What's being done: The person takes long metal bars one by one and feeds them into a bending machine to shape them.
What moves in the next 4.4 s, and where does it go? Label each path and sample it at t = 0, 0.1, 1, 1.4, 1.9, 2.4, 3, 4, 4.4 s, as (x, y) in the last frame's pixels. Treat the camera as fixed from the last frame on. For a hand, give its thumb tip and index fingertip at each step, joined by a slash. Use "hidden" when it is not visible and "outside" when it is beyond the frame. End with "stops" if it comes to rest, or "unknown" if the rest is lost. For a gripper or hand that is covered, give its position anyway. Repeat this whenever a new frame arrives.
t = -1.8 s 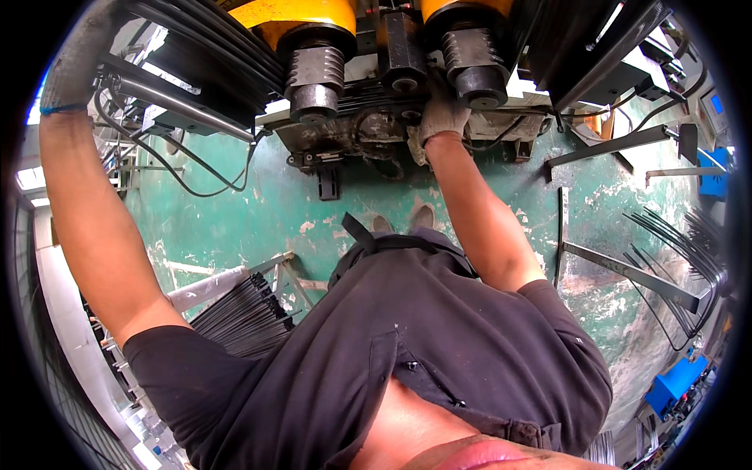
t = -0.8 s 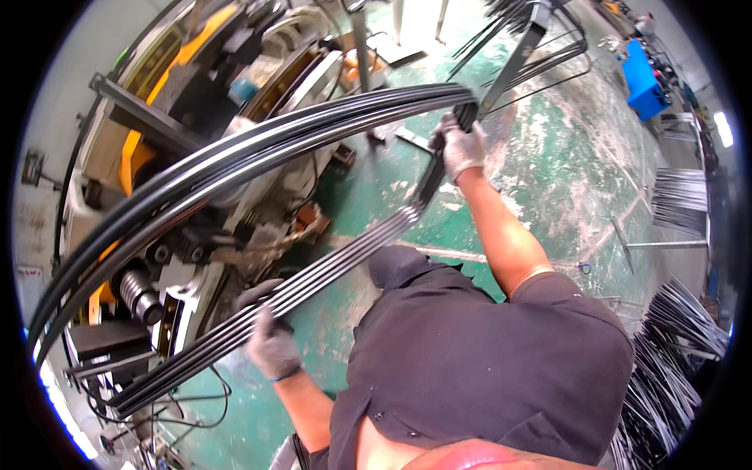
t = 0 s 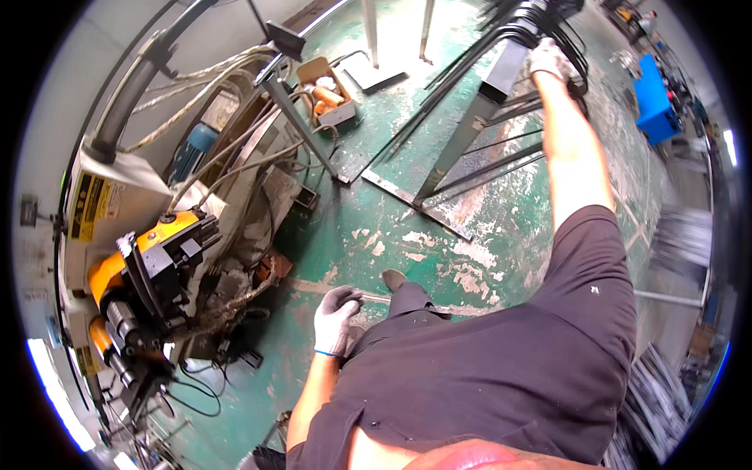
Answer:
bundle of dark metal bars: (562, 56) (556, 42) hidden hidden hidden hidden hidden hidden hidden
left hand: (354, 305)/(350, 290) (341, 314)/(338, 304) outside outside outside outside outside outside outside
right hand: (545, 46)/(548, 48) (538, 33)/(547, 32) (275, 372)/(269, 362) (258, 431)/(252, 417) (261, 446)/(255, 435) (282, 466)/(273, 462) (283, 469)/(277, 461) (290, 423)/(286, 423) (273, 331)/(266, 327)

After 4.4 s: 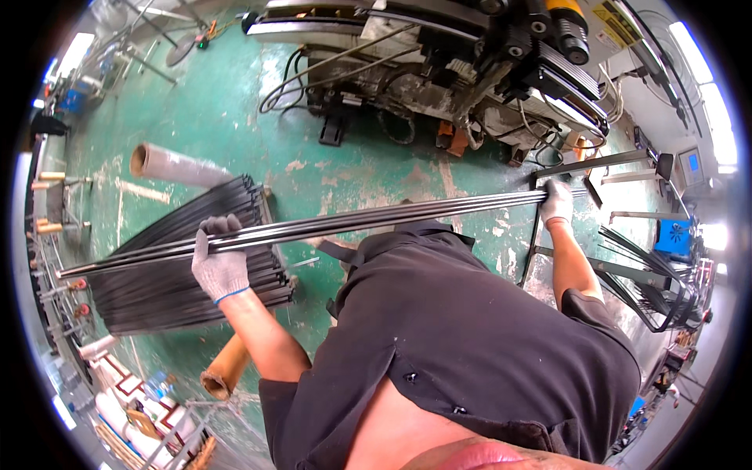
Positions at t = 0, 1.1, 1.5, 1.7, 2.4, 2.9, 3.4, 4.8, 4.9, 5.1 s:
bundle of dark metal bars: (329, 224) (428, 65) (448, 48) (448, 51) (447, 40) (437, 37) (448, 29) (454, 42) stops
left hand: (204, 228)/(210, 223) (247, 11)/(259, 10) outside outside outside outside (245, 4)/outside (248, 51)/(264, 59) (273, 53)/(288, 57) (334, 59)/(343, 65)
right hand: (549, 192)/(549, 184) (541, 70)/(539, 75) (486, 36)/(487, 36) (484, 43)/(486, 40) (494, 73)/(486, 79) (489, 103)/(479, 109) (469, 118)/(465, 123) (457, 145)/(457, 154) (464, 145)/(465, 154) (481, 150)/(483, 160)

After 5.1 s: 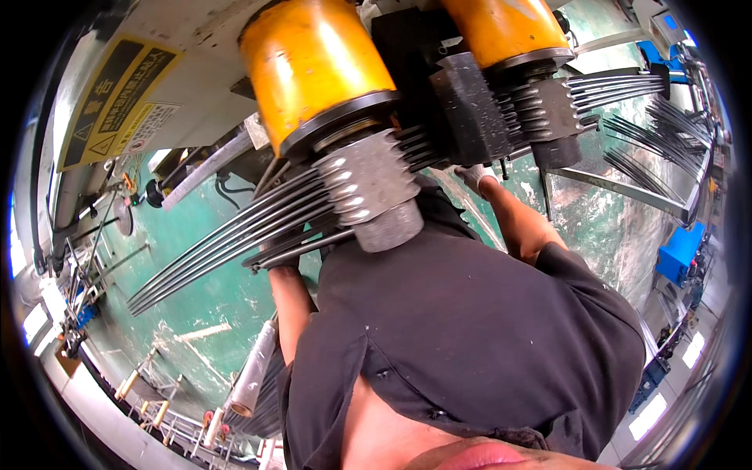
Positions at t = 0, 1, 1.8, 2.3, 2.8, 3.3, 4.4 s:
bundle of dark metal bars: (416, 148) (416, 148) (438, 163) (459, 181) (455, 173) (473, 170) (469, 167)
left hand: (264, 223)/(275, 212) (271, 217)/(276, 202) (118, 272)/(108, 261) unknown
right hand: (455, 169)/(461, 171) (459, 235)/(463, 234) (471, 196)/(471, 184) (490, 157)/(484, 138) (483, 96)/(478, 75) (490, 92)/(481, 69) (473, 81)/(469, 57)

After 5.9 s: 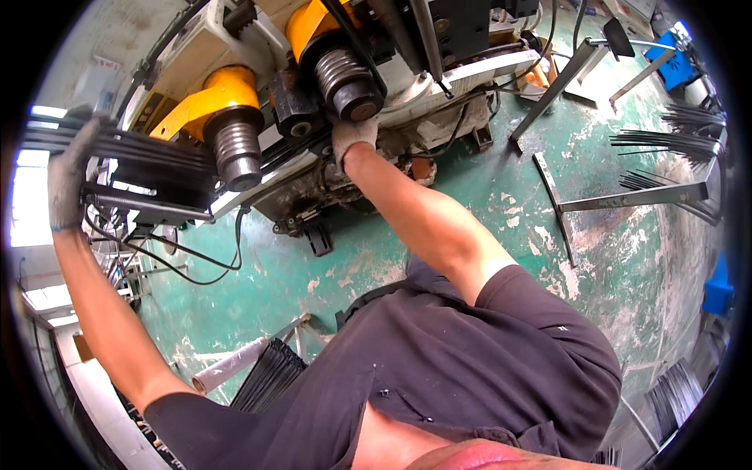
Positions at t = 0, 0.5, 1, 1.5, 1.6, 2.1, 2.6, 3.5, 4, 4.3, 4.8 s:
bundle of dark metal bars: (296, 143) (545, 243) (701, 233) (714, 187) hidden hidden hidden hidden hidden hidden hidden
left hand: (92, 125)/(101, 121) (330, 272)/(332, 250) (593, 248)/(596, 242) (577, 246)/(571, 242) (568, 253)/(563, 249) (434, 361)/(426, 357) outside outside outside outside outside
right hand: (335, 117)/(334, 104) (563, 201)/(559, 202) (714, 200)/(715, 200) (706, 165)/(715, 166) (692, 172)/(702, 172) (528, 250)/(527, 238) (374, 336)/(377, 314) (311, 386)/(300, 377) (309, 389)/(305, 377) (302, 393)/(303, 388) (337, 384)/(337, 370)

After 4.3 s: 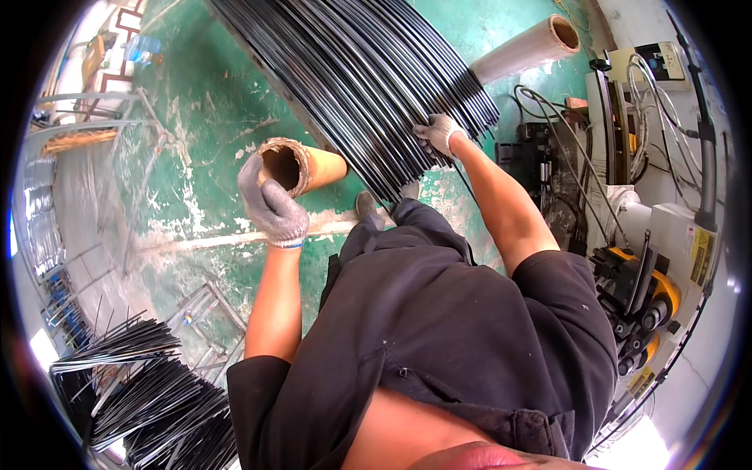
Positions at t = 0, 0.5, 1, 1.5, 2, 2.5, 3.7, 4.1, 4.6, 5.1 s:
bundle of dark metal bars: (358, 65) (413, 113) (461, 217) (527, 301) (608, 340) (638, 280) (650, 309) (641, 292) (639, 293) (657, 295)
left hand: (268, 180)/(260, 157) (328, 222)/(329, 220) (413, 164)/(422, 169) (547, 263)/(541, 269) (632, 349)/(635, 341) (701, 276)/(696, 275) (662, 148)/(659, 159) (658, 172)/(654, 181) (657, 159)/(658, 169) (659, 193)/(658, 201)
right hand: (415, 129)/(421, 131) (486, 255)/(497, 253) (515, 345)/(518, 348) (503, 336)/(505, 336) (517, 284)/(521, 283) (537, 305)/(538, 308) (631, 317)/(627, 316) (619, 308)/(613, 307) (611, 311)/(608, 311) (598, 322)/(591, 315)

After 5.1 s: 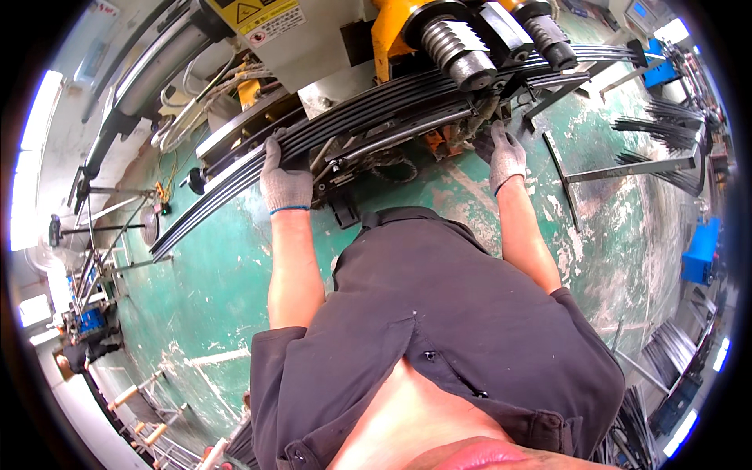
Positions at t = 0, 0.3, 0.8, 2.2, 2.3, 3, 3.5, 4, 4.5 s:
bundle of dark metal bars: (417, 90) (387, 99) (316, 124) (481, 59) (481, 59) (481, 59) (481, 59) (535, 56) (503, 59)
left hand: (265, 145)/(276, 131) (215, 191)/(224, 168) (154, 264)/(161, 250) (344, 185)/(349, 179) (351, 181)/(355, 175) (337, 184)/(346, 176) (287, 162)/(302, 150) (171, 116)/(176, 104) outside
right hand: (498, 124)/(490, 128) (496, 145)/(489, 148) (502, 165)/(499, 168) (504, 151)/(509, 159) (501, 143)/(506, 152) (504, 212)/(506, 217) (510, 117)/(505, 113) (514, 72)/(506, 71) (513, 38)/(504, 36)

